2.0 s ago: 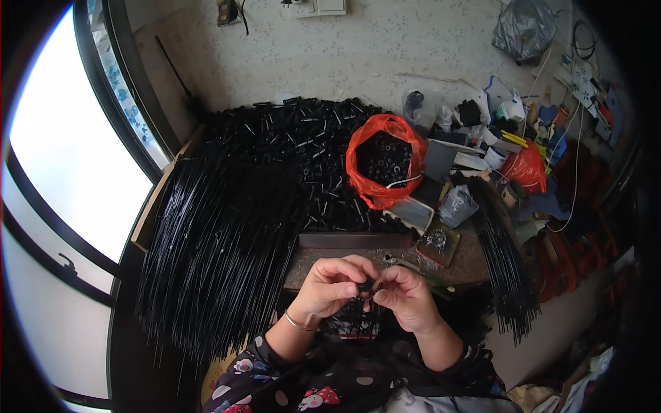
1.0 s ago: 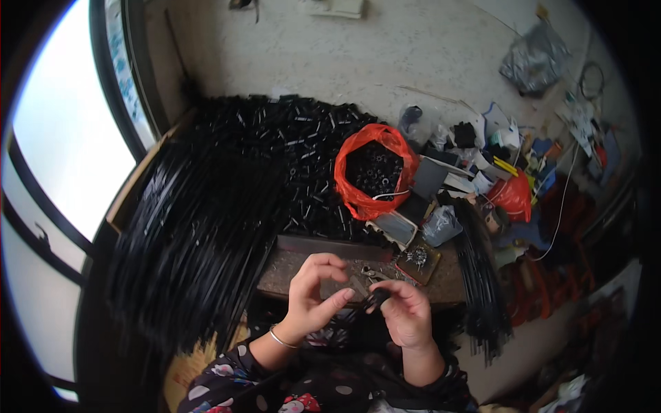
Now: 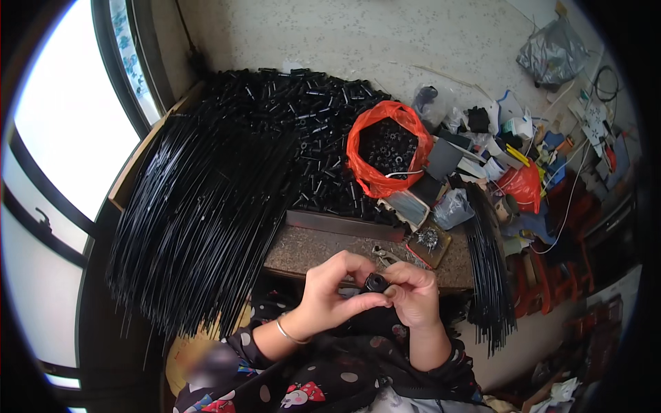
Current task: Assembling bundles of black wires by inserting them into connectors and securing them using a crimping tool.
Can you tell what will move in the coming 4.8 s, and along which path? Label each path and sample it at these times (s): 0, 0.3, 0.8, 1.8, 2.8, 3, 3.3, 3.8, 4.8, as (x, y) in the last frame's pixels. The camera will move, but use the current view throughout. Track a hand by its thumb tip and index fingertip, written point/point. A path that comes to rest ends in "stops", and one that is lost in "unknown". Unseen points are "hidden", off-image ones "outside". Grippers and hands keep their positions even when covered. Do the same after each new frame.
black wire bundle with round connector: (376, 283) (364, 294) (352, 288) (290, 256) (313, 267) (326, 268) (320, 273) (327, 267) (352, 268)
green-handled crimping pliers: (388, 258) (388, 258) (388, 258) (367, 300) (369, 296) (361, 306) (366, 304) (367, 310) (374, 312)
left hand: (382, 299)/(369, 273) (369, 307)/(380, 291) (348, 285)/(363, 289) (290, 235)/(327, 230) (336, 260)/(348, 247) (368, 291)/(363, 255) (361, 315)/(349, 254) (367, 308)/(351, 256) (387, 277)/(378, 263)
right hand: (383, 293)/(385, 282) (365, 298)/(382, 267) (369, 299)/(384, 283) (386, 331)/(392, 323) (393, 322)/(388, 303) (360, 349)/(361, 323) (377, 342)/(370, 335) (386, 345)/(373, 346) (358, 343)/(356, 342)

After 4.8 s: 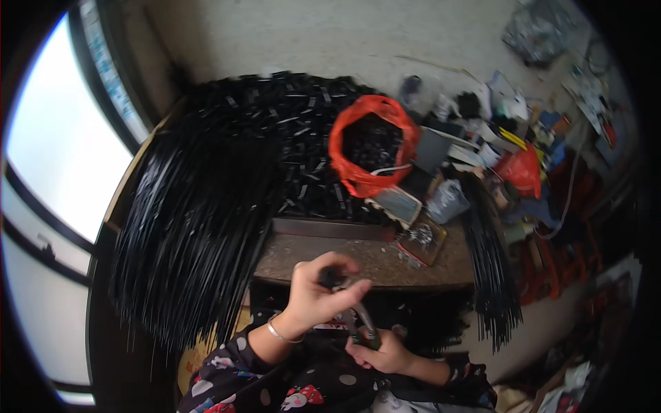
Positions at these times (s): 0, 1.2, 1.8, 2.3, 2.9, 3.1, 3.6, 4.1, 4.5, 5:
black wire bundle with round connector: (329, 278) (369, 287) (348, 301) (299, 279) (315, 277) (301, 274) (292, 281) (294, 274) (262, 283) hidden
green-handled crimping pliers: (362, 318) (448, 247) (444, 270) (356, 322) (368, 308) (363, 309) (353, 313) (351, 301) (354, 259) (369, 268)
left hand: (367, 284)/(357, 271) (404, 300)/(390, 254) (388, 313)/(363, 258) (341, 309)/(333, 253) (350, 284)/(338, 270) (347, 282)/(333, 264) (341, 303)/(322, 273) (327, 273)/(321, 251) (282, 276)/(294, 255) (246, 245)/(244, 163)
right hand: (349, 349)/(347, 348) (396, 284)/(404, 271) (365, 308)/(383, 293) (367, 347)/(359, 331) (376, 333)/(373, 312) (366, 334)/(362, 307) (355, 331)/(352, 303) (353, 318)/(352, 291) (362, 278)/(376, 263) (406, 301)/(418, 270)

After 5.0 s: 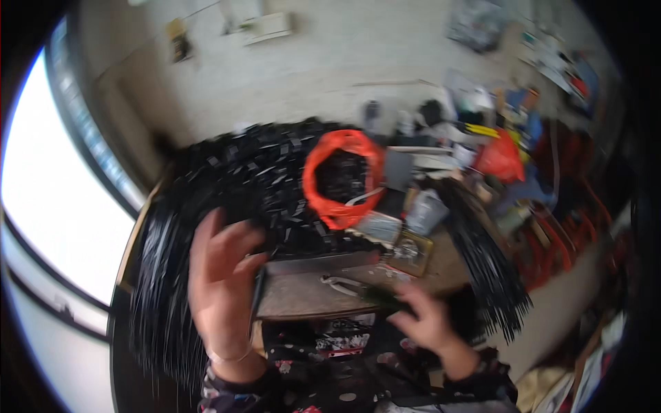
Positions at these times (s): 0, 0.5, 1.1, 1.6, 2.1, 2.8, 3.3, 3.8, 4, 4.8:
bunch of long black wires: hidden hidden hidden hidden (160, 262) (177, 157) (283, 209) (280, 206) (283, 194) (310, 182)
left hand: (226, 282)/(224, 220) (179, 283)/(177, 281) (168, 275)/(158, 266) (167, 269)/(159, 270) (167, 273)/(160, 271) (187, 159)/(185, 165) (292, 204)/(287, 209) (270, 198)/(264, 209) (222, 186)/(208, 181) (269, 235)/(261, 229)
right hand: (402, 317)/(408, 286) (498, 253)/(505, 247) (388, 289)/(388, 279) (382, 298)/(380, 285) (383, 294)/(383, 284) (382, 296)/(382, 284) (383, 297)/(384, 281) (295, 268)/(293, 258) (299, 258)/(296, 254) (312, 236)/(311, 231)

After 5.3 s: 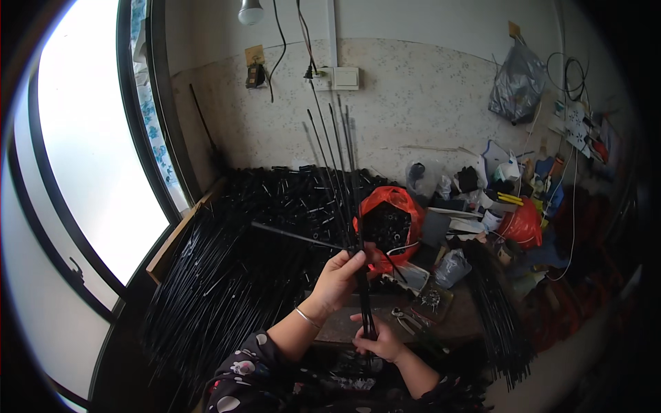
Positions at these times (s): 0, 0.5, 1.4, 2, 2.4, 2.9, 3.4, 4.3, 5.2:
bunch of long black wires: (356, 248) (354, 264) (262, 219) (349, 250) (365, 258) (373, 275) (385, 287) (364, 307) (355, 305)
single long black wire: hidden hidden hidden hidden (303, 205) (239, 271) (196, 319) stops
left hand: (363, 256)/(372, 245) (366, 279)/(373, 277) (275, 231)/(276, 224) (350, 251)/(360, 252) (308, 215)/(316, 228) (241, 283)/(238, 276) (387, 303)/(394, 302) (356, 360)/(378, 346) (365, 352)/(375, 341)
right hand: (355, 341)/(356, 317) (370, 311)/(369, 319) (412, 267)/(408, 266) (351, 326)/(348, 316) (368, 307)/(361, 308) (375, 319)/(368, 319) (399, 331)/(382, 330) (399, 302)/(378, 312) (362, 343)/(357, 331)

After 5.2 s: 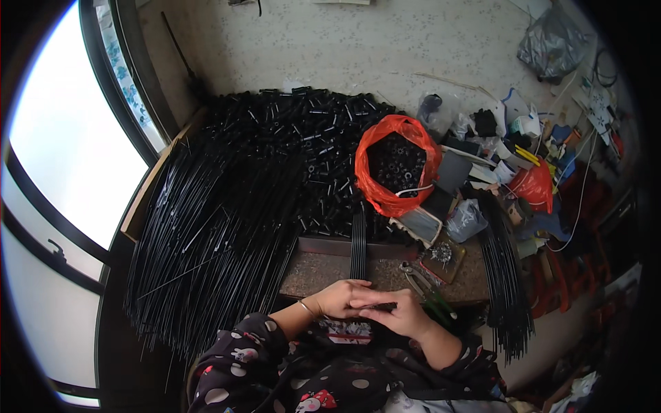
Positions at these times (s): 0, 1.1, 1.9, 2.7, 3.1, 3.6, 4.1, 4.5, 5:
bunch of long black wires: (359, 258) (363, 242) (359, 251) (359, 252) (363, 252) (353, 261) stops
thin silver binding wire: hidden hidden (396, 283) (370, 291) (337, 375) (341, 372) (345, 370) stops
left hand: (368, 313)/(379, 300) (383, 295)/(392, 284) (388, 296)/(393, 284) (391, 315)/(397, 295) (363, 313)/(370, 271) (354, 334)/(359, 288) (353, 326)/(358, 288) stops
right hand: (368, 309)/(363, 296) (417, 225)/(419, 224) (411, 294)/(404, 286) (392, 299)/(383, 284) (371, 370)/(360, 364) (386, 211)/(392, 195) (386, 203)/(387, 201) (386, 213)/(387, 213) (390, 224)/(386, 211)

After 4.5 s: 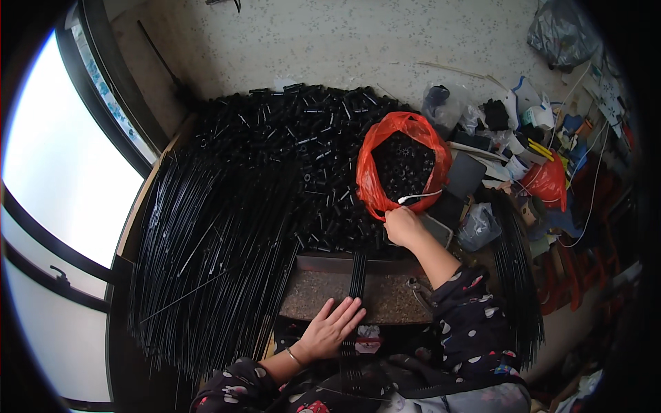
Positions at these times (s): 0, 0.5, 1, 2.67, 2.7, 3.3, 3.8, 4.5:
thin silver binding wire: hidden hidden hidden (410, 234) (410, 234) (372, 259) stops
right hand: (391, 222)/(391, 221) (395, 240)/(390, 226) (408, 250)/(405, 243) (424, 237)/(423, 234) (416, 241)/(414, 237) (387, 264)/(381, 258) stops

